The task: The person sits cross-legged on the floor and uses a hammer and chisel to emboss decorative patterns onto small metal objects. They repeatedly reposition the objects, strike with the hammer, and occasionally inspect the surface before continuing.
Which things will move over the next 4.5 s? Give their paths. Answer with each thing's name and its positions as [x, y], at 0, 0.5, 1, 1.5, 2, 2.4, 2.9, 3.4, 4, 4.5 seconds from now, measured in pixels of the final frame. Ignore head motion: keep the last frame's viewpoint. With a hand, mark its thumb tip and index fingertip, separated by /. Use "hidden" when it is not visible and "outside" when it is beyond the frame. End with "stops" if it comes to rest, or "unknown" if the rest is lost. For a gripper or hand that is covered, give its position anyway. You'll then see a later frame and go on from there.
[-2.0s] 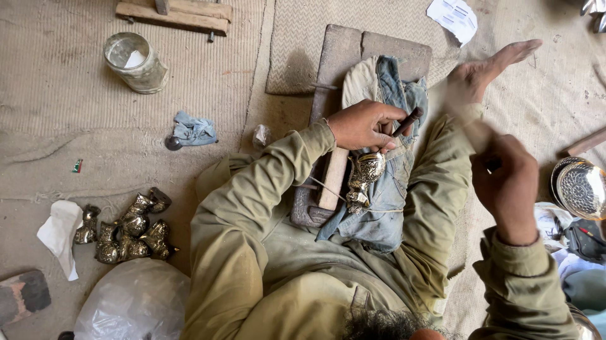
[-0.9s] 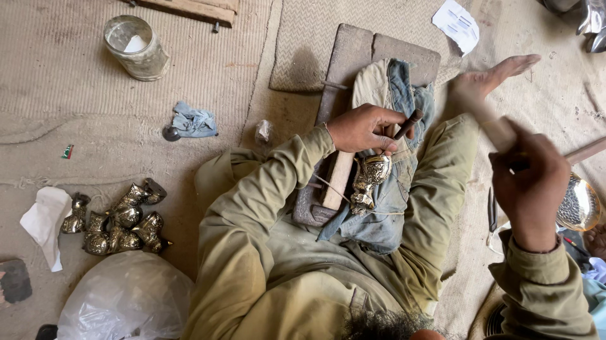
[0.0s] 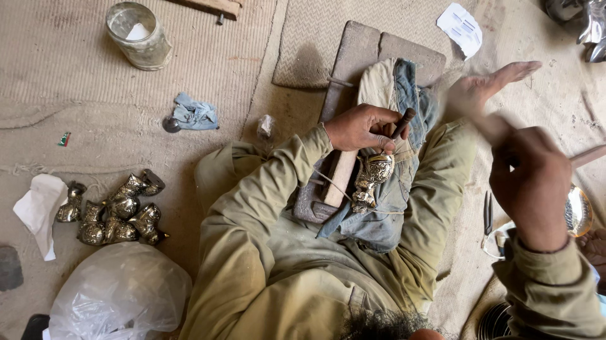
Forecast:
wooden striking stick with yellow end: [485, 123] [462, 120] [474, 116] [447, 127] [444, 146] [375, 190] [443, 158] [489, 141] [480, 140] [452, 136]
dark metal chisel: [400, 127] [395, 129] [390, 128] [389, 130] [382, 128] [389, 152] [388, 128] [397, 136] [390, 137] [390, 135]
small engraved brass piece: [373, 179] [373, 179] [373, 179] [373, 179] [373, 179] [382, 171] [378, 175] [372, 178] stops
left hand: [395, 152]/[406, 137] [392, 153]/[401, 138] [387, 155]/[394, 139] [386, 155]/[392, 142] [380, 148]/[385, 138] [381, 159]/[384, 151] [389, 149]/[393, 134] [393, 156]/[410, 131] [387, 154]/[401, 132] [387, 154]/[399, 130]
right hand: [493, 146]/[509, 113] [487, 143]/[488, 115] [484, 140]/[489, 109] [489, 141]/[479, 121] [458, 169]/[464, 147] [372, 197]/[384, 193] [415, 190]/[429, 181] [474, 172]/[492, 151] [487, 170]/[483, 150] [499, 165]/[488, 146]

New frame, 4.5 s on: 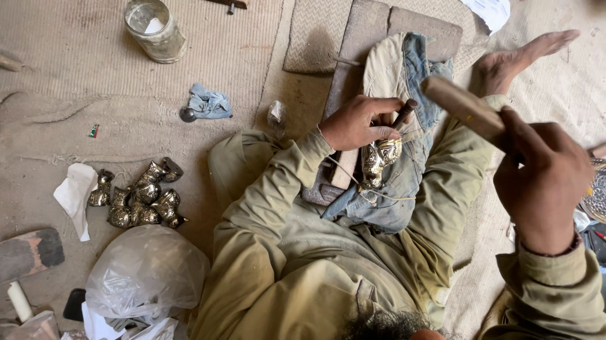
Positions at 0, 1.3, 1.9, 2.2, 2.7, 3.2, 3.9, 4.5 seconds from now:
wooden striking stick with yellow end: [471, 113] [466, 109] [451, 135] [420, 179] [434, 177] stops
dark metal chisel: [402, 115] [386, 119] [357, 120] [400, 131] [379, 130] [379, 125] [355, 124] [359, 119]
small engraved brass piece: [379, 161] [379, 161] [379, 161] [381, 168] [389, 166] [390, 162] [373, 153] [384, 149]
left hand: [399, 136]/[412, 110] [391, 141]/[391, 126] [378, 127]/[370, 124] [401, 149]/[395, 124] [397, 146]/[385, 133] [400, 146]/[382, 131] [372, 138]/[371, 129] [374, 117]/[366, 113]
right hand: [526, 145]/[512, 123] [520, 135]/[506, 109] [482, 165]/[491, 140] [408, 187]/[421, 173] [372, 197]/[400, 172] [365, 181]/[392, 163] [367, 183]/[381, 170] [364, 187]/[385, 169]

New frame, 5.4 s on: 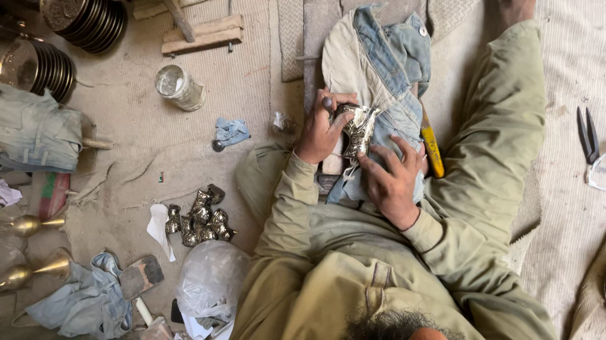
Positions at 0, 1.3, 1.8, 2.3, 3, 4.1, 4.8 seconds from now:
wooden striking stick with yellow end: [429, 140] [483, 87] [447, 100] [465, 85] [438, 104] [453, 108] [446, 116]
dark metal chisel: [328, 107] [389, 87] [399, 89] [395, 88] [397, 92] [396, 99] [394, 102]
small engraved brass piece: [357, 130] [366, 142] stops
left hand: [352, 112]/[346, 103] [391, 106]/[396, 80] [390, 108]/[405, 79] [389, 111]/[396, 83] [386, 113]/[400, 85] [384, 119]/[403, 92] [383, 121]/[399, 93]
right hand: [369, 169]/[358, 156] [462, 134]/[492, 95] [464, 141]/[471, 102] [469, 133]/[475, 97] [455, 144]/[463, 109] [453, 150]/[467, 115] [455, 153]/[463, 120]

